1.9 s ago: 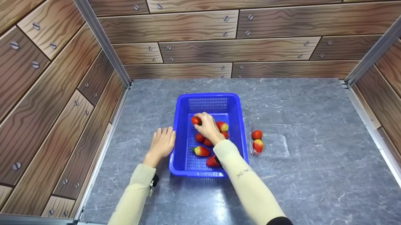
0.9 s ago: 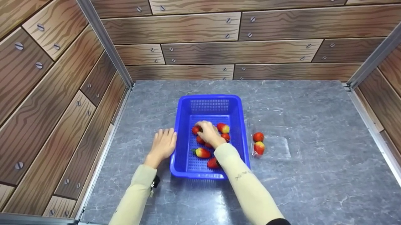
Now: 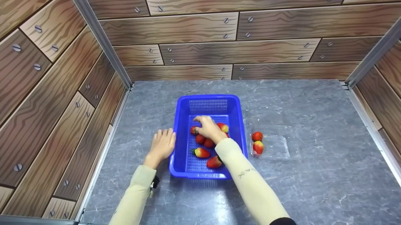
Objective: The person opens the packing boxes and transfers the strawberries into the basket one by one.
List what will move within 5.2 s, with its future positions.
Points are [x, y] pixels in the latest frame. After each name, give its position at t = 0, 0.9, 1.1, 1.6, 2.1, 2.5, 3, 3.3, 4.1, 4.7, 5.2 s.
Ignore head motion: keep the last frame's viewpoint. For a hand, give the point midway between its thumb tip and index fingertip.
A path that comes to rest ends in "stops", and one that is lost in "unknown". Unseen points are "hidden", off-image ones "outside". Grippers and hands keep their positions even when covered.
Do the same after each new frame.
right hand: [201, 127] [210, 115] [215, 112] [230, 108] [250, 110] [263, 119] [264, 132] [262, 135] [260, 141] [261, 139] [262, 137]

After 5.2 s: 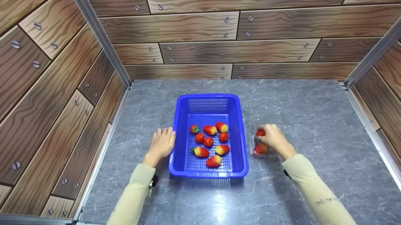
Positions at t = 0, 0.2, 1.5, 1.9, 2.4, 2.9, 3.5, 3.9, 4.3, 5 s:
small round red strawberry: [261, 133] [260, 133] [244, 112] [228, 109] [216, 110] [210, 116] [207, 120] [205, 124] stops
right hand: [262, 136] [261, 135] [245, 116] [231, 114] [220, 114] [214, 119] [211, 122] [209, 125] [209, 126] [206, 123]

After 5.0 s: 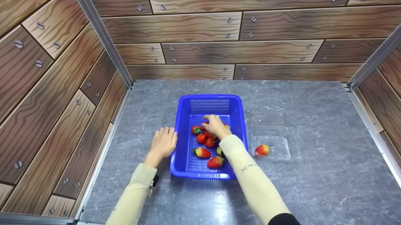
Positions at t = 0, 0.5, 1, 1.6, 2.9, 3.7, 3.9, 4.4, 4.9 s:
right hand: [208, 124] [212, 118] [219, 108] [232, 99] [269, 133] [266, 151] [267, 152] [269, 152] [271, 150]

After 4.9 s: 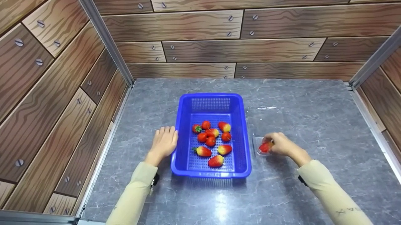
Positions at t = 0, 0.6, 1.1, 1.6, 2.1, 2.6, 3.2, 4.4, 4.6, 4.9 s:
large red and yellow strawberry: [266, 146] [265, 138] [265, 134] [265, 128] [258, 119] [241, 113] [223, 108] [214, 126] stops
right hand: [272, 149] [269, 142] [268, 137] [268, 131] [261, 122] [243, 117] [228, 111] [221, 128] stops

